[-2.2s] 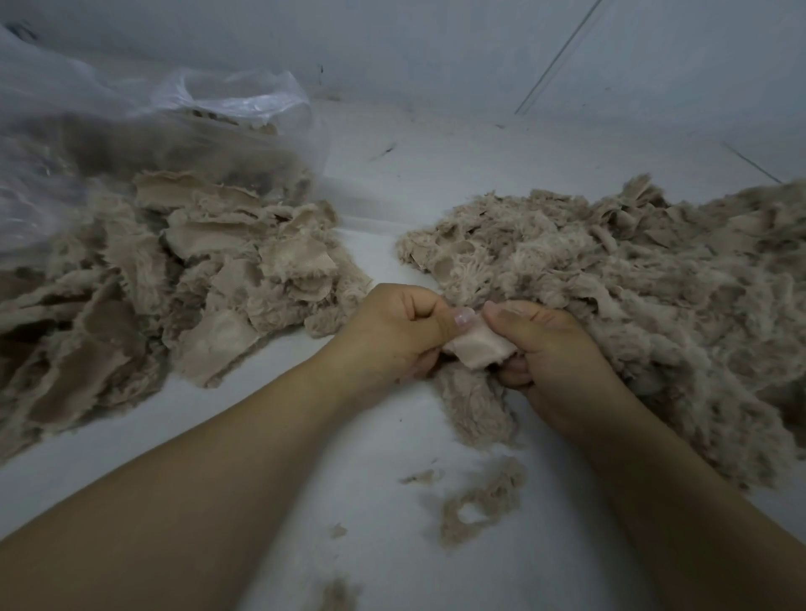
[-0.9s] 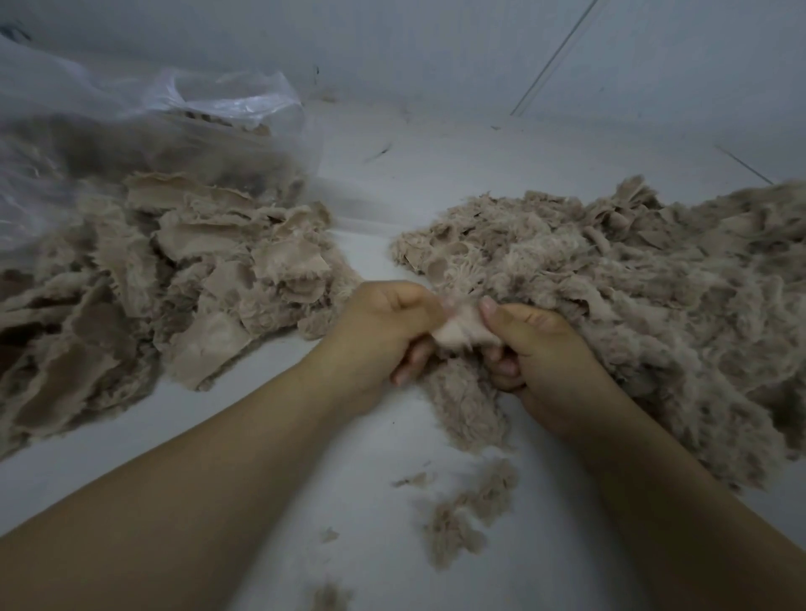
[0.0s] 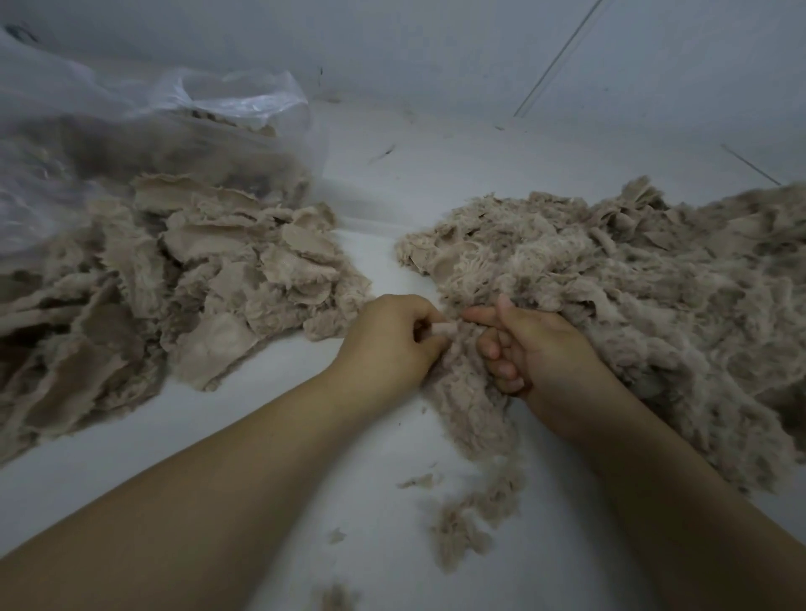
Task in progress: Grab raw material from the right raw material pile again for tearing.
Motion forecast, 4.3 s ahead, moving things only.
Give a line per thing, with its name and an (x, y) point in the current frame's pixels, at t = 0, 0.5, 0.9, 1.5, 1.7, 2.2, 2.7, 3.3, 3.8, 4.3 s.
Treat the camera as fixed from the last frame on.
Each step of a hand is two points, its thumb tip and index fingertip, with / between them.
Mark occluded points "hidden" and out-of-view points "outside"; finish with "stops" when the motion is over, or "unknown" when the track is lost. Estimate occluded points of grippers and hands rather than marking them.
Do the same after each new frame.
beige fuzzy fabric scrap: (453, 343) (464, 318) (465, 318) (492, 339) (499, 344) (562, 364) (494, 335) (494, 337) (481, 347) (471, 348)
left hand: (449, 332)/(442, 334) (442, 307)/(445, 290) (402, 287)/(408, 283) (434, 309)/(451, 317) (445, 349)/(444, 351) (438, 337)/(440, 348) (439, 327)/(463, 318) (484, 309)/(459, 346) (460, 296)/(455, 329) (455, 273)/(431, 328)
right hand: (493, 296)/(462, 312) (467, 325)/(475, 344) (481, 322)/(503, 336) (509, 337)/(531, 347) (516, 342)/(532, 349) (544, 339)/(549, 348) (510, 328)/(526, 336) (483, 313)/(493, 329) (483, 324)/(477, 345) (478, 320)/(457, 343)

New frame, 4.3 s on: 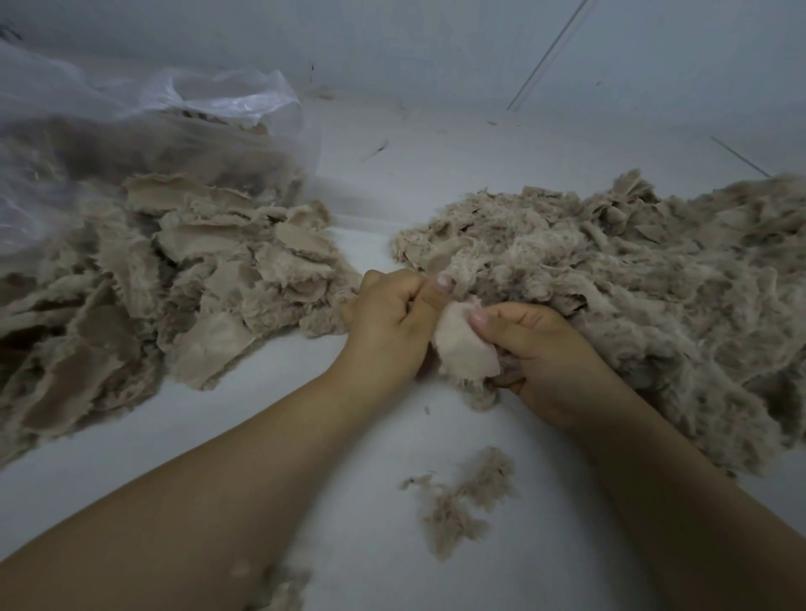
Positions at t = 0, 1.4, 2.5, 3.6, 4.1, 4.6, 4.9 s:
beige fuzzy fabric scrap: (465, 343) (485, 328) (446, 276) (308, 228) stops
beige fuzzy fabric scrap: hidden hidden hidden (453, 312) (463, 294) (474, 299) (472, 305)
left hand: (449, 269)/(426, 323) (474, 362)/(452, 367) (415, 283)/(411, 289) (450, 312)/(447, 306) (463, 305)/(446, 314) (434, 300)/(443, 325) (455, 300)/(452, 315)
right hand: (472, 315)/(452, 337) (501, 286)/(514, 331) (487, 299)/(475, 326) (463, 324)/(462, 316) (481, 307)/(491, 319) (480, 306)/(477, 314) (477, 312)/(463, 318)

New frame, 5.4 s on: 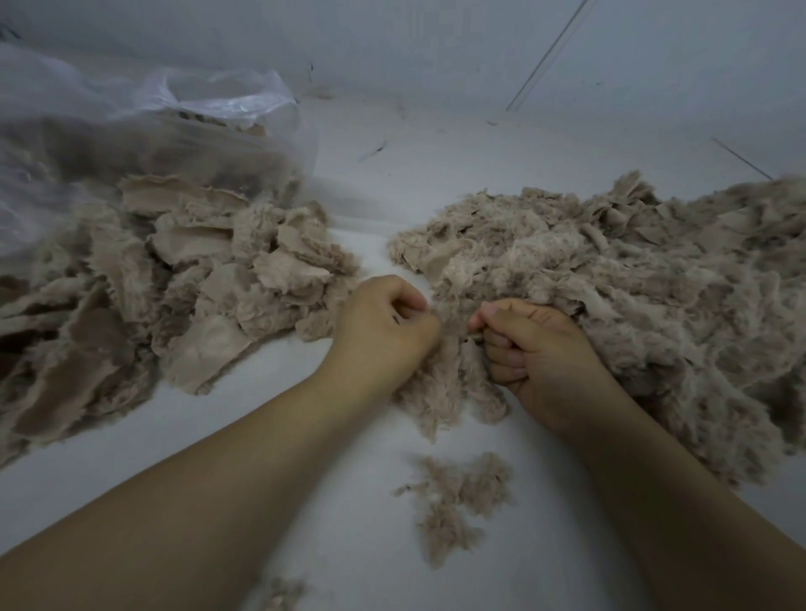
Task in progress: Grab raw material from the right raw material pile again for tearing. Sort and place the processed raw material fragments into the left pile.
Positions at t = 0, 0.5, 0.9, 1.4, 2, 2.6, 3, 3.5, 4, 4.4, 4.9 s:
beige fuzzy fabric scrap: (438, 372) (462, 350) (451, 322) (443, 328) (474, 330) (475, 354) (463, 335) (460, 330) (453, 325) (456, 338) (485, 316)
left hand: (431, 312)/(425, 306) (449, 312)/(452, 319) (384, 266)/(388, 274) (421, 285)/(419, 288) (461, 324)/(457, 299) (467, 364)/(482, 332) (423, 334)/(445, 328) (467, 319)/(459, 304) (463, 316)/(443, 307) (446, 295)/(439, 307) (493, 354)/(465, 358)
right hand: (481, 307)/(472, 326) (461, 330)/(445, 318) (476, 318)/(491, 325) (474, 324)/(471, 311) (491, 292)/(490, 329) (482, 305)/(480, 320) (484, 310)/(495, 320) (471, 314)/(465, 328) (456, 333)/(460, 346) (468, 326)/(481, 341) (481, 301)/(489, 340)

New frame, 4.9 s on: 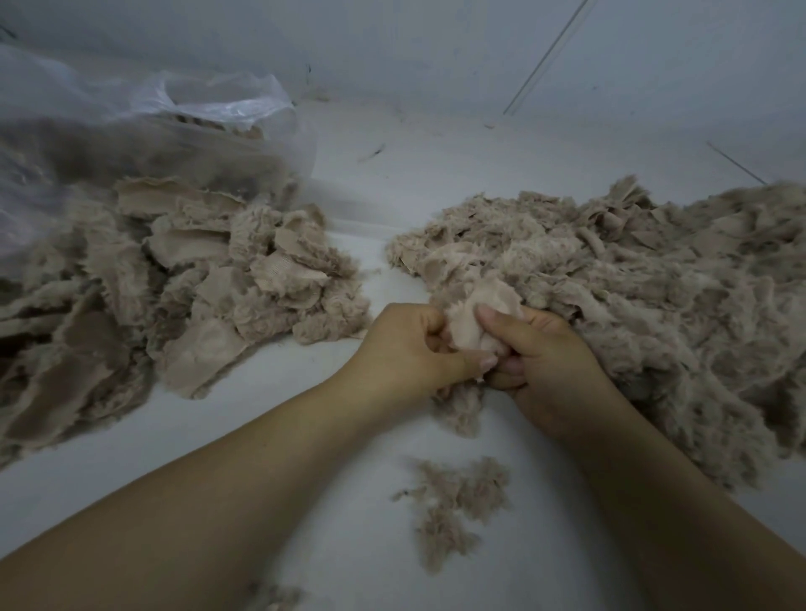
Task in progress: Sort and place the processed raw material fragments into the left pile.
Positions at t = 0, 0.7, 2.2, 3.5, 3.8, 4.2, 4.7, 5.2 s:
beige fuzzy fabric scrap: (482, 320) (482, 324) (277, 235) stops
beige fuzzy fabric scrap: hidden hidden (427, 296) (463, 330) (454, 337) (460, 343) (460, 340) (463, 323)
left hand: (490, 358)/(462, 361) (480, 328)/(453, 342) (400, 284)/(403, 297) (440, 320)/(452, 307) (432, 315)/(442, 325) (438, 309)/(441, 332) (444, 295)/(433, 330) (465, 310)/(435, 347)
right hand: (479, 305)/(487, 344) (474, 315)/(468, 338) (472, 321)/(485, 330) (468, 323)/(499, 347) (466, 330)/(496, 352) (467, 316)/(481, 350) (470, 319)/(466, 341) (482, 306)/(499, 334)

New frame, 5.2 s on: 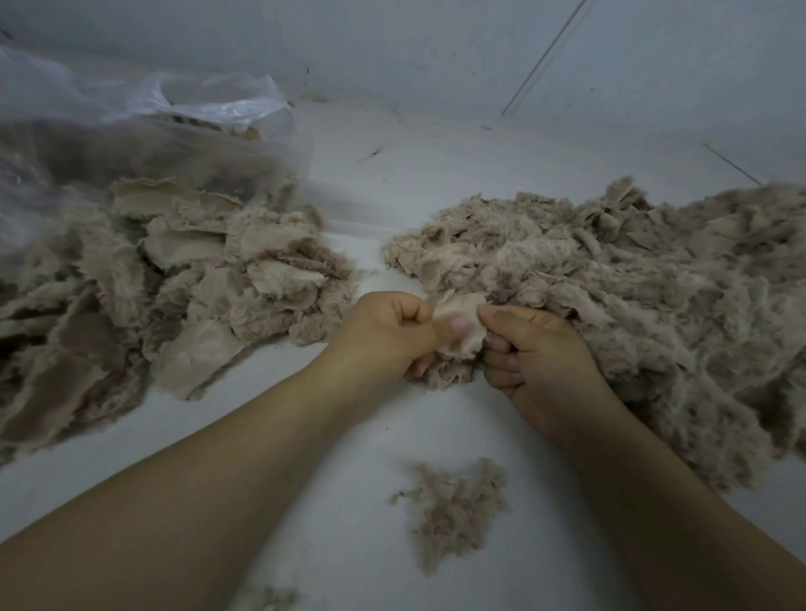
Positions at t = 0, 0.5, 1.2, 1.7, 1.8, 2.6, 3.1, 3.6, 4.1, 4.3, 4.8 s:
beige fuzzy fabric scrap: (460, 324) (327, 229) (259, 249) stops
small smooth beige fabric scrap: hidden hidden (461, 313) (463, 320) (458, 325) (463, 369) (457, 329) (458, 329) (459, 320) (462, 325) (465, 325)
left hand: (461, 311)/(432, 348) (343, 255)/(370, 279) (437, 315)/(452, 301) (454, 340)/(448, 307) (434, 326)/(440, 307) (454, 319)/(456, 331) (441, 305)/(436, 306) (389, 289)/(404, 298) (478, 325)/(442, 341) (477, 356)/(468, 338) (491, 398)/(471, 415)
right hand: (478, 308)/(495, 335) (479, 312)/(464, 324) (459, 326)/(455, 302) (467, 313)/(475, 319) (472, 311)/(483, 319) (469, 317)/(467, 329) (478, 302)/(479, 332) (476, 310)/(496, 339) (479, 305)/(495, 340) (484, 302)/(488, 336) (486, 299)/(498, 342)

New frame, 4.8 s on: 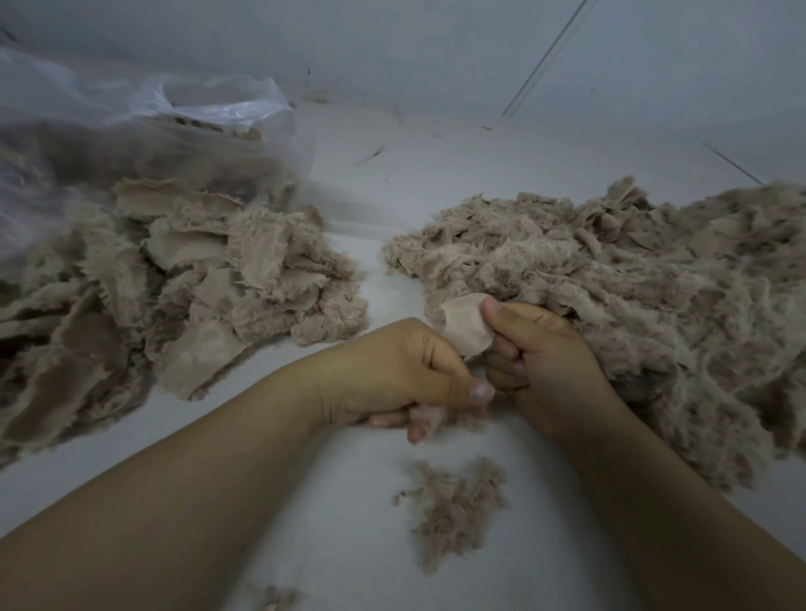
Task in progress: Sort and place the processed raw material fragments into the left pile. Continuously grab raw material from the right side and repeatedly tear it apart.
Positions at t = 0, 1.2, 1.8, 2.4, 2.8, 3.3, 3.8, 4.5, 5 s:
small smooth beige fabric scrap: (466, 325) (231, 229) stops
small frayed beige fabric scrap: hidden (462, 331) (477, 340) (460, 330) (460, 330) (464, 326) (467, 328) stops
left hand: (491, 398)/(472, 415) (458, 329)/(458, 341) (447, 317)/(476, 298) (414, 294)/(420, 313) (425, 278)/(427, 316) (454, 365)/(452, 383) (484, 355)/(442, 379) (438, 437)/(478, 419) (468, 336)/(454, 352)
right hand: (487, 299)/(499, 342) (469, 309)/(446, 302) (474, 312)/(468, 328) (471, 313)/(481, 331) (471, 311)/(477, 327) (476, 310)/(486, 322) (482, 308)/(497, 324) (482, 307)/(484, 321) (481, 306)/(485, 322)

